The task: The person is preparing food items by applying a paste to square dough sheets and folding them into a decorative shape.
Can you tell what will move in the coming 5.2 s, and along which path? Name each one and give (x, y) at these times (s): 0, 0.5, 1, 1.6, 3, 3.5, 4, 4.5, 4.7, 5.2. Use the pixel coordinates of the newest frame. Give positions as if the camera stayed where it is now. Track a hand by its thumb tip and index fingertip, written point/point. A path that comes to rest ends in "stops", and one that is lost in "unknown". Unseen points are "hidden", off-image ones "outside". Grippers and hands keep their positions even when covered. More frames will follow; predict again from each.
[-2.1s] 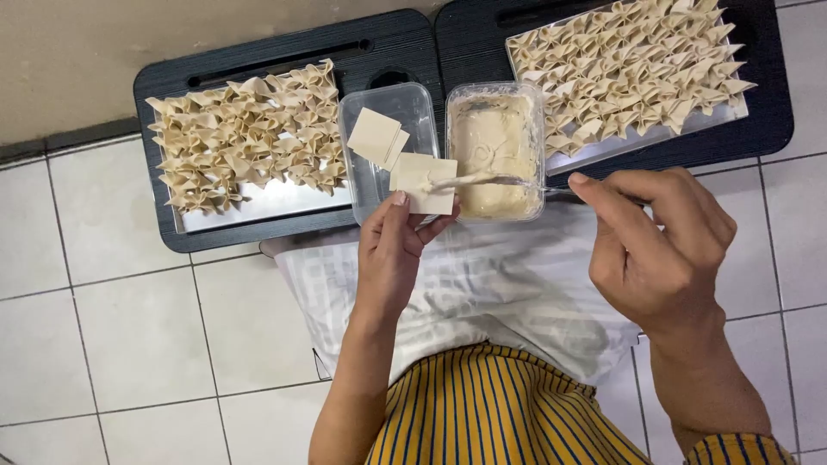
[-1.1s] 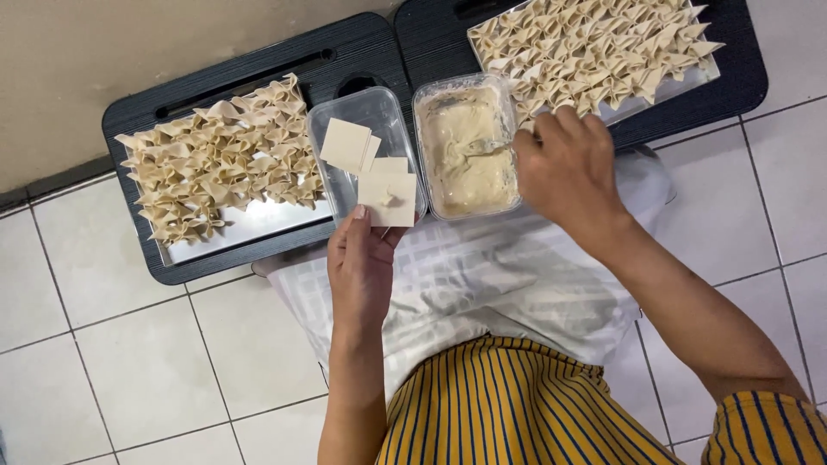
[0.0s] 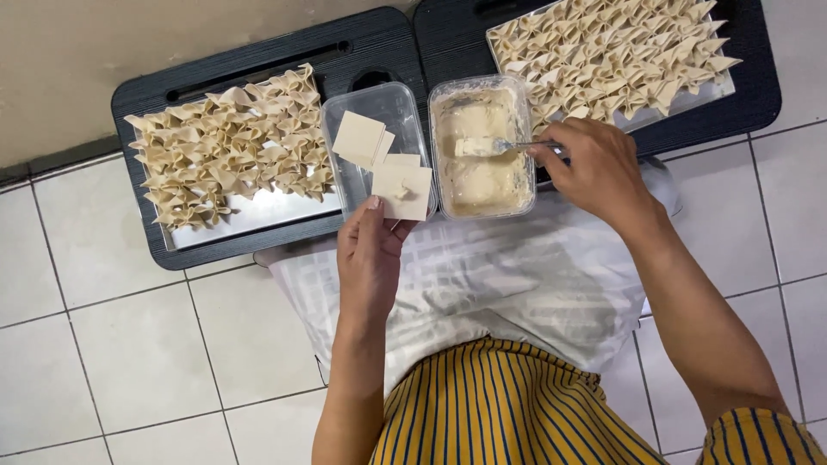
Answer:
metal fork: (519, 146) (524, 143) (511, 182) (500, 191) (500, 177) (496, 193) (503, 186) (507, 186) (504, 186) (500, 205)
left hand: (372, 203)/(400, 188) (373, 202)/(402, 189) (386, 199)/(416, 193) (382, 203)/(413, 191) (374, 212)/(408, 203) (378, 201)/(410, 201) (373, 209)/(408, 210) (390, 213)/(418, 216) (384, 213)/(417, 210) (385, 213)/(415, 218)
right hand: (532, 148)/(544, 152) (548, 136)/(566, 163) (543, 180)/(537, 186) (563, 192)/(533, 186) (576, 206)/(523, 173) (571, 210)/(517, 188) (580, 203)/(526, 179) (579, 203)/(540, 181) (585, 205)/(532, 181) (577, 211)/(525, 191)

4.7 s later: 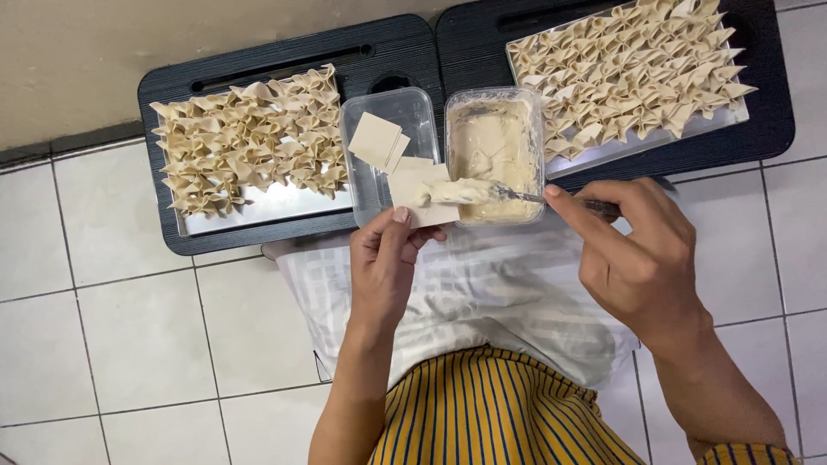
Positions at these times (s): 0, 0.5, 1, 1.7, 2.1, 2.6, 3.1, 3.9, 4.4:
metal fork: (522, 196) (517, 214) (524, 200) (523, 200) (518, 208) (525, 199) (525, 196) (522, 187) (512, 185)
left hand: (401, 214)/(434, 214) (402, 215)/(432, 222) (391, 216)/(422, 229) (391, 210)/(421, 206) (392, 212)/(423, 208) (397, 214)/(423, 200) (405, 210)/(434, 225) (404, 202)/(423, 203) (402, 205)/(429, 201)
right hand: (602, 220)/(552, 193) (594, 226)/(543, 202) (596, 221)/(546, 190) (600, 217)/(554, 194) (594, 225)/(548, 205) (600, 220)/(550, 195) (603, 220)/(565, 193) (596, 211)/(557, 181) (587, 202)/(548, 177)

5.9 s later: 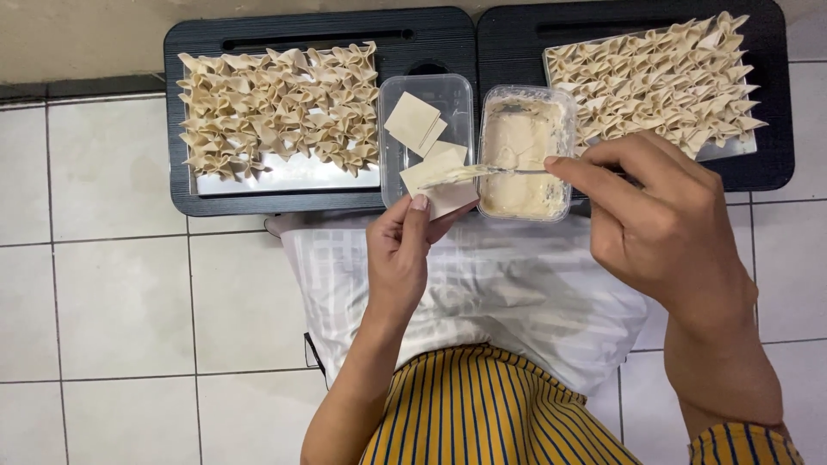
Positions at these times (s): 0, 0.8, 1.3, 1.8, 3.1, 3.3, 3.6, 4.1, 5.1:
metal fork: (527, 171) (526, 189) (517, 181) (560, 149) (581, 166) stops
square dough sheet with paste: (438, 185) (419, 177) (414, 171) (420, 188) (457, 204) (460, 202) (456, 209) (458, 206) (465, 203)
left hand: (423, 202)/(450, 185) (402, 196)/(426, 189) (399, 195)/(422, 176) (402, 205)/(427, 192) (448, 225)/(461, 188) (473, 248)/(457, 184) (471, 229)/(466, 189) (466, 217)/(468, 195) (466, 219)/(462, 184)
right hand: (612, 185)/(557, 167) (624, 201)/(566, 180) (611, 182)/(556, 173) (625, 177)/(591, 152) (480, 218)/(488, 213) (486, 211)/(495, 211) (485, 209)/(491, 209) (479, 197)/(484, 199) (487, 187)/(487, 181)

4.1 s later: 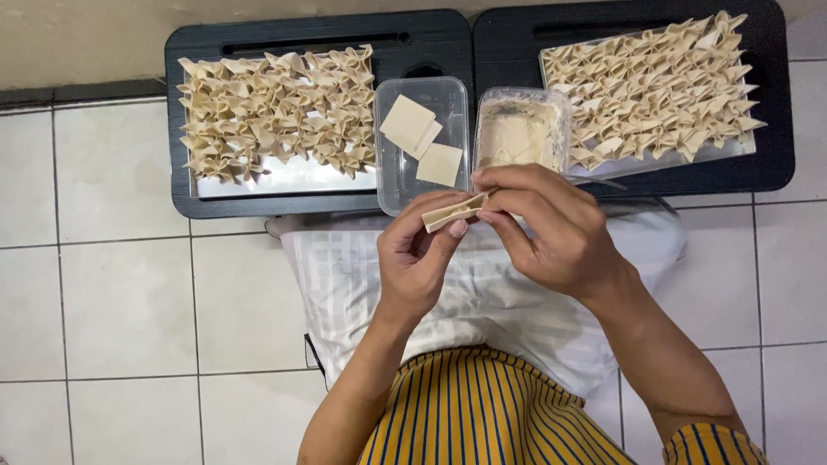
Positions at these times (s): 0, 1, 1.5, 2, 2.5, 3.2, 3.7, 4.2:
square dough sheet with paste: (456, 212) (463, 209) (470, 214) (465, 224) (468, 224) (467, 215) (459, 203) (453, 202)
left hand: (464, 222)/(466, 200) (464, 225)/(460, 190) (445, 225)/(453, 206) (455, 226)/(432, 220) (460, 229)/(462, 224) (459, 232)/(460, 220) (449, 219)/(447, 205) (444, 218)/(443, 209)
right hand: (476, 203)/(481, 205) (485, 193)/(484, 187) (483, 202)/(481, 185) (484, 215)/(478, 193) (478, 214)/(475, 198) (476, 216)/(477, 195) (477, 214)/(492, 199) (475, 211)/(478, 202)

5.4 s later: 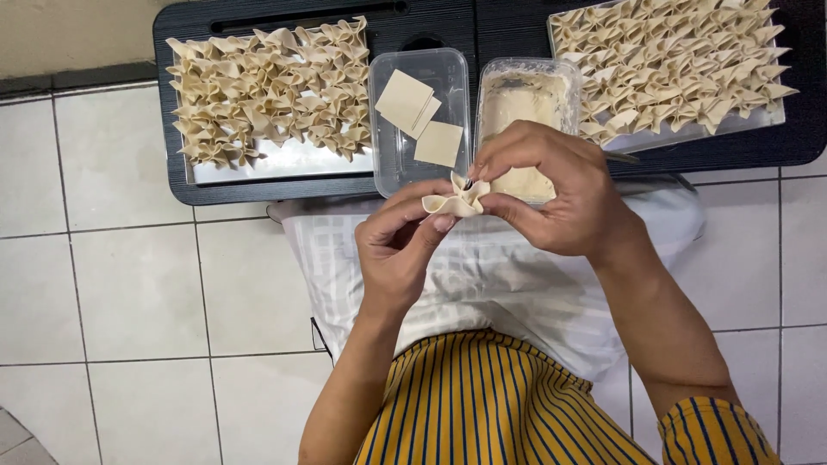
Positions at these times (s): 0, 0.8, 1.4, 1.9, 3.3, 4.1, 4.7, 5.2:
square dough sheet with paste: (461, 199) (461, 210) (455, 207) (458, 207) (453, 234) (461, 246) stops
left hand: (451, 215)/(452, 206) (453, 223)/(452, 208) (443, 217)/(423, 189) (449, 222)/(450, 214) (460, 243)/(448, 223) (457, 251)/(451, 241) stops
right hand: (470, 197)/(481, 179) (472, 218)/(477, 197) (460, 216)/(477, 200) (460, 215)/(476, 204) (462, 234)/(466, 223) (469, 244)/(471, 236) stops

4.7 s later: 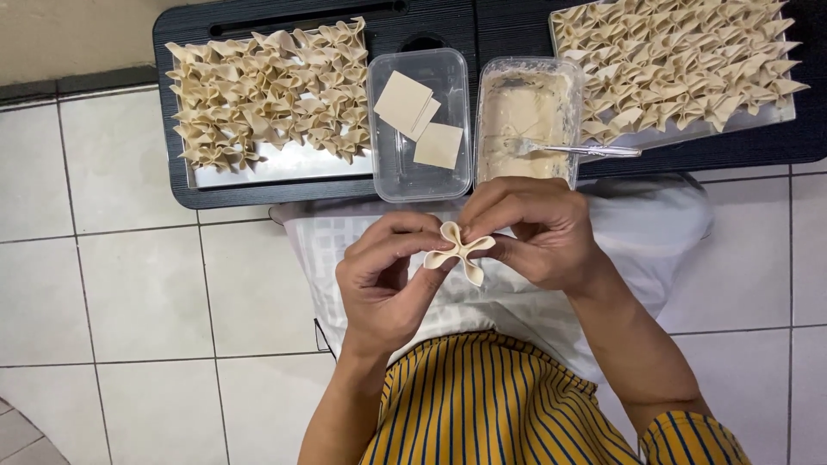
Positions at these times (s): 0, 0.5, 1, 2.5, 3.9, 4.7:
square dough sheet with paste: (461, 252) (458, 251) (449, 227) (409, 252) (408, 257) (404, 258)
left hand: (457, 256)/(452, 247) (455, 256)/(449, 246) (426, 228)/(414, 204) (401, 264)/(401, 258) stops
right hand: (467, 250)/(468, 244) (464, 249)/(466, 243) (454, 226)/(456, 216) (429, 241)/(420, 239) (413, 257)/(408, 250) (411, 258)/(406, 255)

